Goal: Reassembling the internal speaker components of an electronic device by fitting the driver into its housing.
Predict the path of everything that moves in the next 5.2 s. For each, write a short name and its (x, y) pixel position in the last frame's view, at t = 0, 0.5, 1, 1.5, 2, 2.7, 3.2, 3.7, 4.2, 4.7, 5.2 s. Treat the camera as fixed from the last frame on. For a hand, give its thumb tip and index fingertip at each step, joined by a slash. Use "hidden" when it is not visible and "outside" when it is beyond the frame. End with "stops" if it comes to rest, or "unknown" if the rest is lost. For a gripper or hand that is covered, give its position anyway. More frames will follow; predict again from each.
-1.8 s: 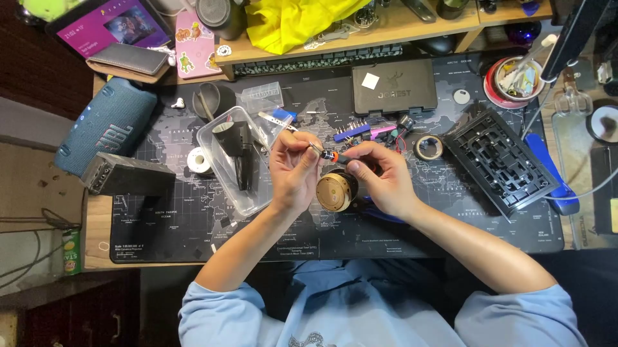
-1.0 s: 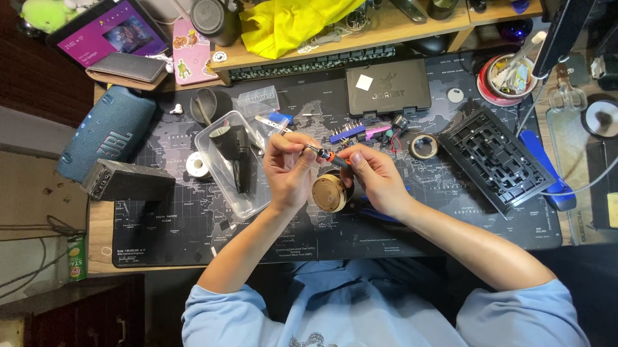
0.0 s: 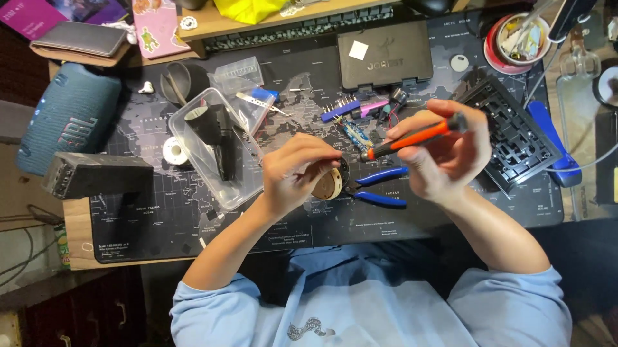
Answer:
orange and black screwdriver: (413, 138) (401, 153) (398, 154) (397, 138) (368, 147) (359, 126) (351, 126) (351, 126) (349, 129) (343, 139) (339, 137)
left hand: (340, 161)/(340, 157) (344, 162)/(344, 161) (340, 165)/(341, 162) (344, 220)/(340, 142) (333, 192)/(318, 175) (340, 199)/(309, 160) (340, 200)/(320, 156) (341, 199)/(321, 158) (340, 198)/(321, 157) (341, 199)/(322, 159) (342, 199)/(326, 160)
right hand: (403, 150)/(436, 106) (394, 170)/(453, 132) (391, 168)/(449, 134) (377, 154)/(436, 111) (350, 159)/(378, 122) (348, 136)/(372, 90) (342, 138)/(356, 95) (340, 139)/(355, 95) (340, 140)/(352, 99) (336, 147)/(334, 120) (338, 146)/(330, 118)

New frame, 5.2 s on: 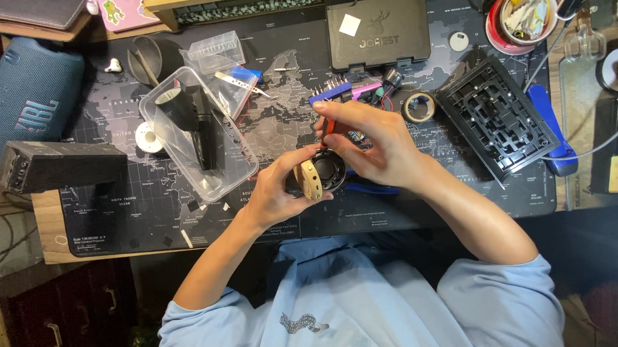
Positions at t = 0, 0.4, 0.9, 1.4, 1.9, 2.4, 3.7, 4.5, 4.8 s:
orange and black screwdriver: (327, 126) (323, 130) (330, 129) (330, 128) (328, 130) (329, 132) (360, 106) (349, 101) (348, 104)
small round speaker housing with gold base: (319, 174) (320, 175) (320, 175) (320, 175) (319, 176) (319, 176) (310, 147) (303, 154) (302, 155)
left hand: (332, 192)/(313, 150) (330, 193)/(313, 151) (331, 192)/(313, 151) (332, 191)/(314, 152) (330, 190)/(315, 153) (330, 191)/(315, 154) (312, 178)/(286, 105) (298, 174)/(318, 141) (295, 173)/(318, 142)
right hand: (326, 137)/(317, 105) (329, 138)/(314, 115) (333, 135)/(318, 110) (331, 136)/(320, 108) (329, 137)/(316, 110) (327, 141)/(315, 119) (356, 117)/(377, 68) (350, 111)/(359, 55) (350, 114)/(360, 57)

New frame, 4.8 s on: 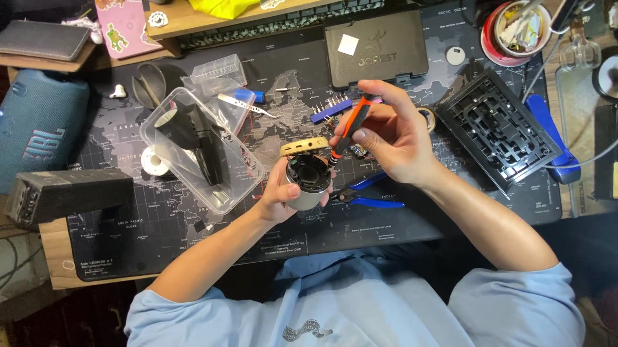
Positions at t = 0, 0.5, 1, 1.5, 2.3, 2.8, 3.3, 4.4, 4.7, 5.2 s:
orange and black screwdriver: (351, 125) (351, 133) (352, 136) (358, 136) (355, 140) (357, 140) (351, 144) (361, 136) (365, 135) (385, 124)
left hand: (300, 192)/(321, 160) (300, 195)/(315, 144) (307, 207)/(313, 145) (312, 211)/(312, 147) (305, 208)/(310, 146) (308, 211)/(311, 147) (299, 207)/(309, 144) (312, 211)/(311, 146) (320, 211)/(309, 146) (334, 201)/(316, 145)
right hand: (353, 134)/(361, 81) (350, 144)/(361, 96) (352, 142)/(358, 97) (351, 151)/(366, 108) (351, 155)/(363, 109) (350, 159)/(372, 115) (353, 158)/(364, 108) (344, 156)/(372, 104) (344, 152)/(374, 102) (362, 136)/(408, 89)

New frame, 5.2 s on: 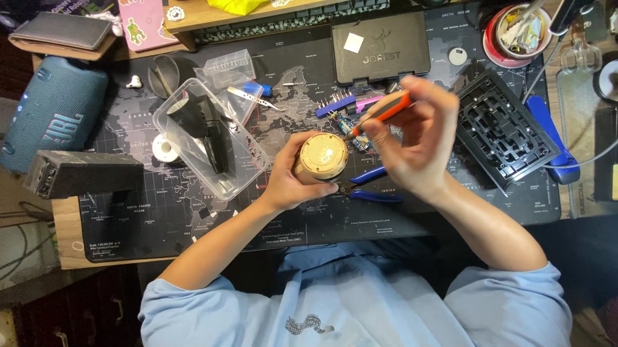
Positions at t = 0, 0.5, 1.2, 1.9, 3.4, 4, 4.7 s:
orange and black screwdriver: (384, 111) (400, 100) (384, 111) (382, 109) (405, 101) (395, 135) (389, 137)
left hand: (336, 190)/(319, 135) (340, 190)/(304, 139) (215, 147)/(224, 148) (223, 139)/(230, 141) (314, 133)/(320, 128) (336, 160)/(329, 132) (334, 158)/(335, 133)
right hand: (363, 123)/(406, 77) (381, 105)/(423, 69) (374, 113)/(406, 79) (373, 112)/(405, 78) (386, 110)/(458, 56) (380, 150)/(444, 112) (373, 151)/(442, 109)

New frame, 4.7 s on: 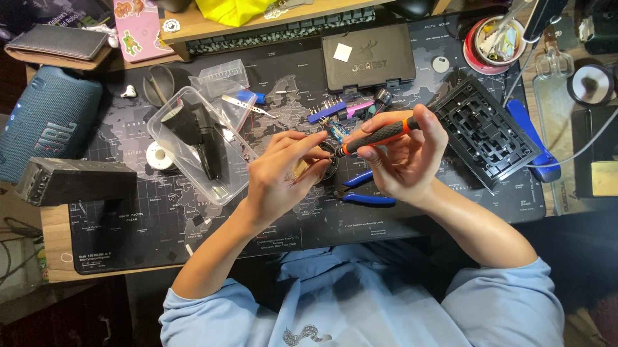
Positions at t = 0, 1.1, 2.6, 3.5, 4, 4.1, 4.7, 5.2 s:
orange and black screwdriver: (380, 135) (383, 128) (364, 138) (333, 152) (334, 156) stops
left hand: (327, 159)/(328, 134) (340, 179)/(328, 121) (290, 144)/(297, 161) (327, 181)/(300, 154) (324, 181)/(302, 152) stops
right hand: (364, 150)/(427, 106) (365, 143)/(421, 96) (341, 154)/(353, 127) (336, 164)/(329, 149) (339, 160)/(327, 152) (341, 161)/(330, 155) (351, 161)/(331, 150) (350, 156)/(329, 156)

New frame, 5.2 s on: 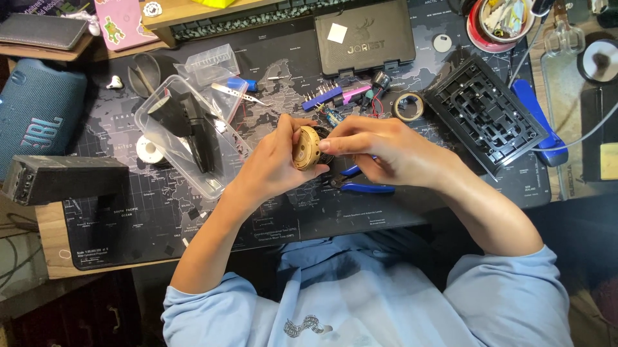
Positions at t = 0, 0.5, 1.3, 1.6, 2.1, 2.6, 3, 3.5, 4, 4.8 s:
orange and black screwdriver: (327, 150) (325, 149) (329, 136) (328, 143) (325, 141) (323, 144) (325, 142) (323, 142) (326, 139) (388, 89)
right hand: (346, 145)/(323, 147) (332, 152)/(320, 144) (340, 145)/(324, 128) (337, 149)/(323, 135) (329, 151)/(315, 136) (331, 147)/(317, 140) (328, 147)/(317, 132) (328, 147)/(310, 133) (327, 147)/(318, 127) (367, 106)/(409, 58)

